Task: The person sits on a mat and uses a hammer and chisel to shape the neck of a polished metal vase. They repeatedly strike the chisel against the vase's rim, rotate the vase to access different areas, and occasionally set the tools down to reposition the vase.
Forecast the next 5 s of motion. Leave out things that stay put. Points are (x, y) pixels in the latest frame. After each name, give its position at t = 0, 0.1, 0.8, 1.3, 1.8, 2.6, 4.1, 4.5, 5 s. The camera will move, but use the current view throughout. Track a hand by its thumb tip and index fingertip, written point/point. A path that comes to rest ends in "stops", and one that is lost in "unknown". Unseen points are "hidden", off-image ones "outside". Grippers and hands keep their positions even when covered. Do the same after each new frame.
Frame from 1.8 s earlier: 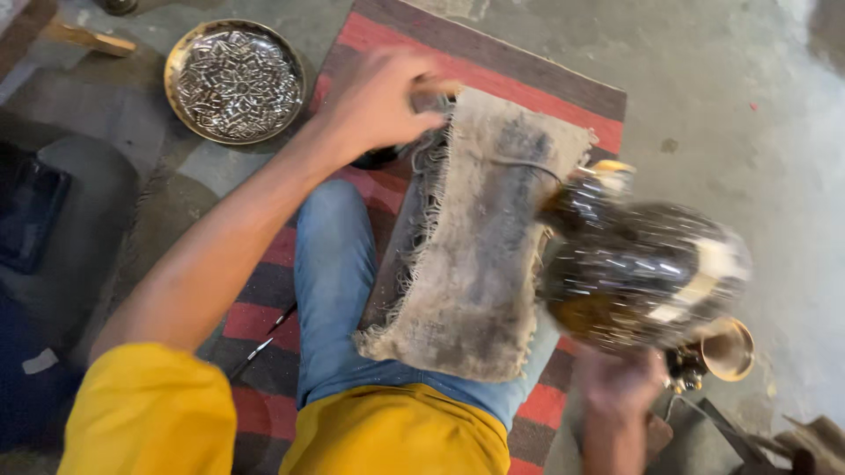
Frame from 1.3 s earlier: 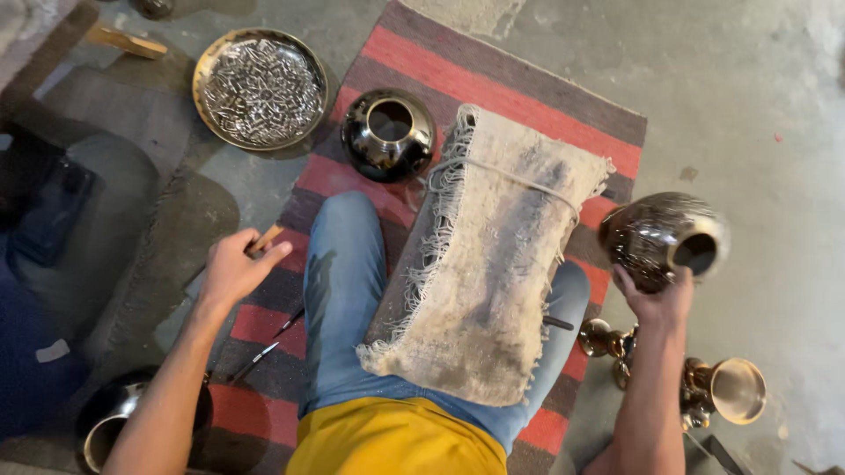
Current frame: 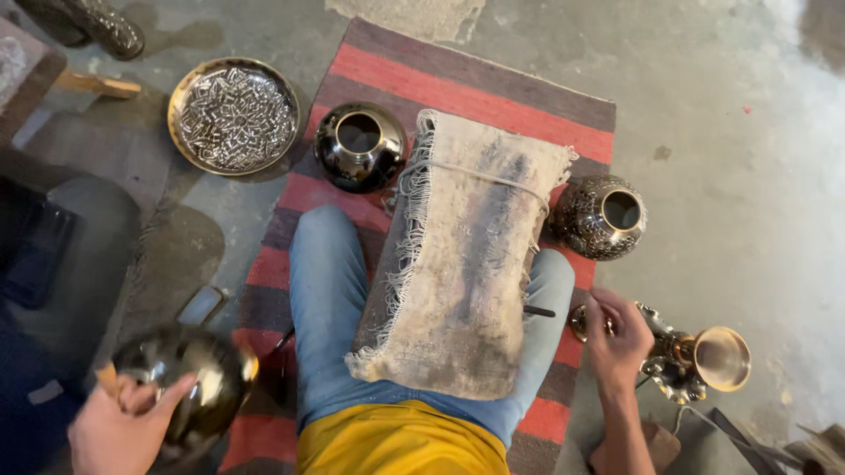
smooth polished vase with flared neck: (185, 387) (205, 336) (468, 259) (464, 320) (447, 367) (454, 380) stops
wooden-handled chisel: (110, 381) (115, 350) (345, 416) (501, 460) outside (474, 308) (359, 316) (463, 251) (525, 275)
thin pale rope: (478, 174) (478, 174) (478, 174) (478, 174) (478, 174) (528, 292) (465, 342) (468, 317) (519, 336)
left hand: (190, 380)/(140, 413) (211, 347)/(155, 374) (458, 362)/(464, 359) (480, 443)/(485, 417) (450, 466)/(443, 460) (481, 310)/(466, 290) (371, 331)/(362, 325) (456, 274)/(467, 262) (510, 303)/(527, 278)
right hand: (592, 302)/(595, 294) (563, 300)/(564, 292) (478, 345)/(548, 269) (496, 406)/(542, 313) (494, 445)/(519, 360) (563, 305)/(564, 314) (567, 346)/(565, 335) (572, 333)/(570, 336) (551, 361)/(554, 355)

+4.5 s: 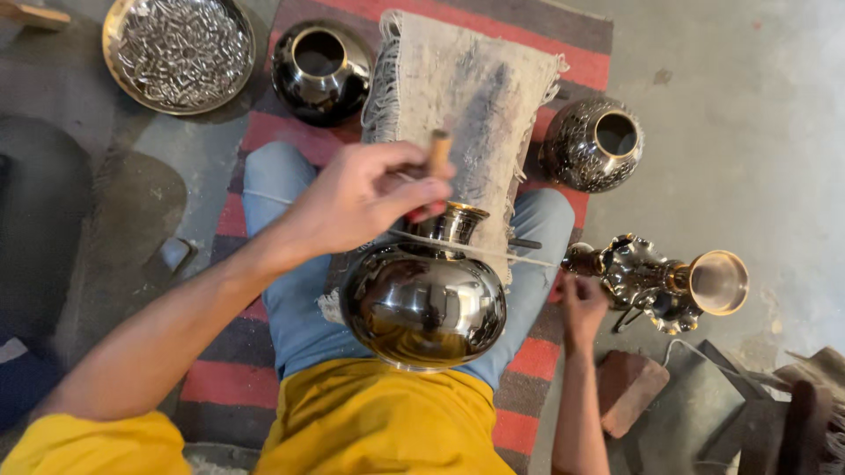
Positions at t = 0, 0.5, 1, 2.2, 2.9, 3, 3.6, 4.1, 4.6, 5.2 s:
wooden-handled chisel: (436, 158) (509, 184) (535, 208) (533, 214) (535, 236) (537, 243) (542, 235) (542, 233) (517, 197) (487, 182)
wooden mallet bat: hidden (533, 342) (627, 252) (573, 186) (627, 226) (597, 246) (614, 232) (601, 245) (628, 150) (578, 132)
thin pale rope: (449, 245) (502, 255) stops
left hand: (427, 184)/(442, 174) (492, 218)/(510, 188) (493, 227)/(530, 207) (483, 228)/(517, 218) (486, 242)/(518, 237) (487, 243)/(524, 242) (487, 237)/(520, 234) (482, 235)/(513, 236) (479, 221)/(504, 207) (471, 220)/(479, 187)
right hand: (564, 266)/(563, 270) (543, 297)/(545, 292) (576, 293)/(583, 273) (563, 243)/(578, 222) (545, 276)/(554, 284) (536, 281)/(551, 286) (548, 279)/(564, 276) (547, 269)/(563, 269) (577, 206)/(588, 206) (572, 175)/(575, 140)

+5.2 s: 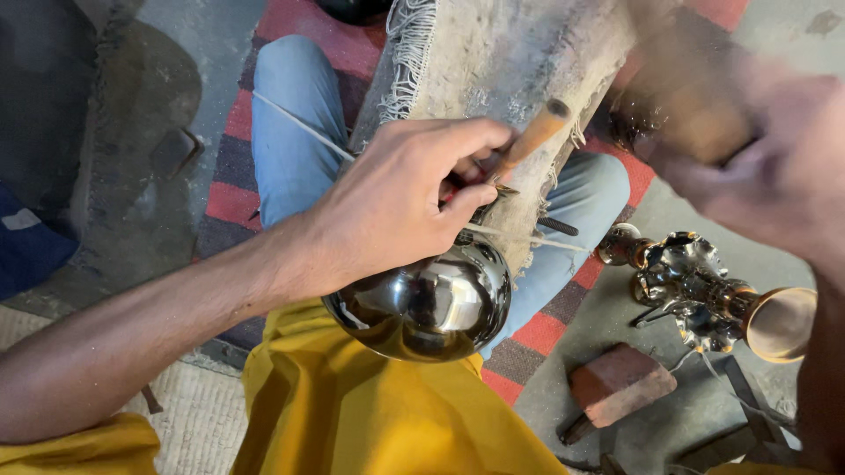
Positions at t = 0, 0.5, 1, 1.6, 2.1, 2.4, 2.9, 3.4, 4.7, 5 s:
wooden-handled chisel: (526, 142) (571, 194) (570, 245) (582, 217) (573, 234) (572, 207) (541, 162) (518, 148) (561, 214) (568, 219)
wooden mallet bat: (687, 86) (756, 178) (666, 262) (664, 264) (703, 256) (745, 262) (752, 151) (607, 78) (737, 282) (752, 270)
left hand: (490, 193)/(511, 148) (502, 208)/(536, 196) (512, 221)/(557, 225) (513, 217)/(565, 220) (503, 234)/(561, 224) (501, 209)/(530, 205) (488, 193)/(522, 171) (480, 190)/(506, 151) (497, 214)/(538, 211) (504, 207)/(537, 221)
right hand: (654, 149)/(677, 97) (645, 201)/(661, 210) (575, 266)/(589, 265) (568, 285)/(591, 279) (608, 268)/(628, 259) (681, 237)/(715, 234) (660, 175)/(687, 165) (675, 157)/(702, 131) (602, 285)/(628, 281) (633, 270)/(667, 269)

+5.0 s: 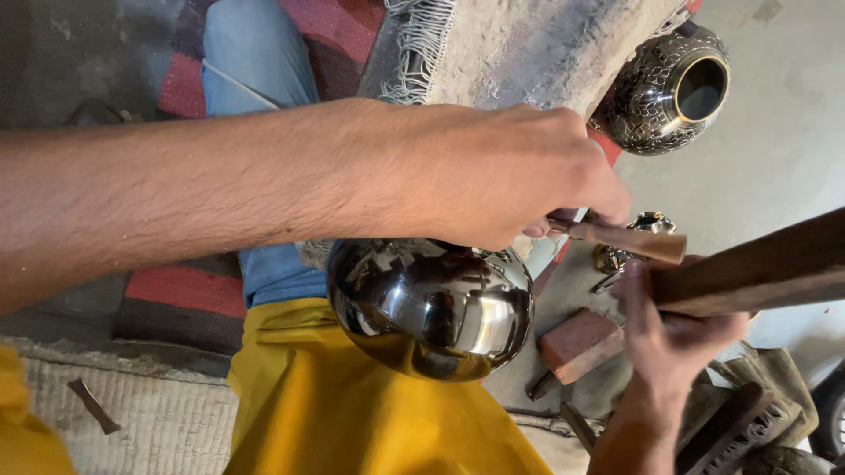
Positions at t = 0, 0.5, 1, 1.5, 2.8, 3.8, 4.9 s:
wooden-handled chisel: (621, 239) (613, 245) (596, 187) (552, 152) (600, 240) (574, 216) (534, 178)
wooden mallet bat: (753, 268) (743, 272) (794, 158) (625, 67) (748, 329) (741, 225) (635, 128)
left hand: (546, 222)/(582, 237) (528, 218)/(573, 233) (529, 215)/(573, 190) (508, 205)/(536, 158) (529, 244)/(607, 222) (512, 216)/(568, 206) (501, 206)/(547, 158)
right hand: (637, 264)/(671, 265) (640, 265)/(672, 260) (699, 188)/(715, 187) (711, 181)/(736, 135) (647, 322)/(679, 310) (732, 271)/(782, 229) (718, 223)/(753, 196)

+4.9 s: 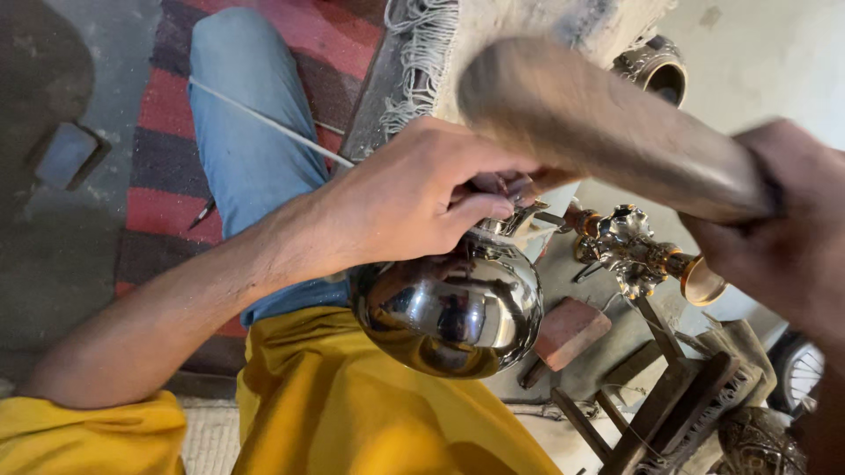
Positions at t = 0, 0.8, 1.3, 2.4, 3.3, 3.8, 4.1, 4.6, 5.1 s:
wooden-handled chisel: (541, 182) (573, 281) (588, 239) (485, 151) (643, 200) (633, 216) (627, 199) (574, 178) (561, 204)
wooden mallet bat: (614, 129) (678, 316) (780, 276) (533, 83) (668, 249) (675, 237) (688, 190) (628, 91) (620, 95)
left hand: (511, 208)/(553, 163) (511, 252)/(568, 266) (516, 238)/(579, 226) (469, 192)/(488, 153) (579, 225)/(641, 190) (575, 226)/(616, 214) (562, 216)/(602, 198) (548, 219)/(566, 183) (541, 222)/(560, 203)
right hand: (691, 211)/(719, 186) (627, 303)/(656, 300) (706, 289)/(721, 290) (656, 128)/(676, 104) (569, 255)/(598, 254) (618, 241)/(650, 233) (639, 202)/(646, 211) (638, 148)/(645, 133) (647, 147)/(653, 137)

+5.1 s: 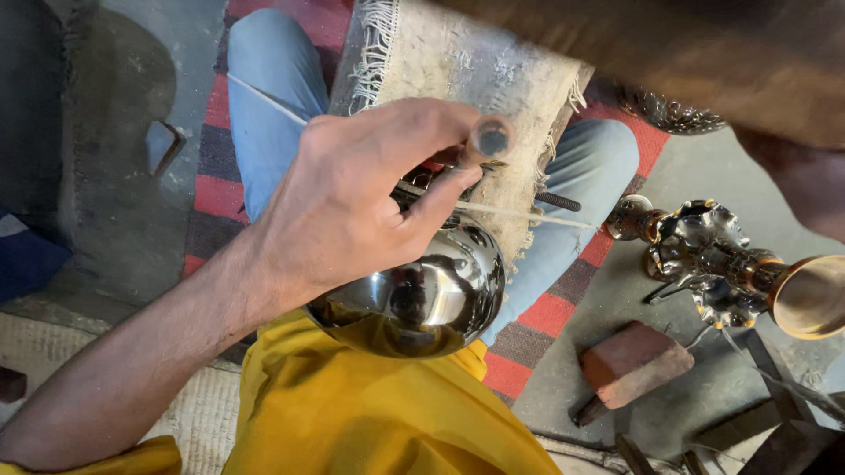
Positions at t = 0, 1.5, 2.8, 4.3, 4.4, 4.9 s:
wooden-handled chisel: (483, 142) (591, 186) (429, 131) (584, 179) (593, 185) (551, 146)
wooden mallet bat: (687, 53) (766, 201) (562, 61) (831, 265) (816, 265) (823, 122)
left hand: (469, 170)/(470, 137) (482, 159)/(571, 158) (442, 171)/(425, 138) (494, 169)/(576, 163) (492, 168)/(572, 172) (482, 145)/(523, 127)
right hand: (729, 116)/(740, 102) (674, 211)/(705, 189) (733, 95)/(748, 109) (767, 236)/(750, 248) (723, 235)/(714, 254) (793, 206)/(796, 215)

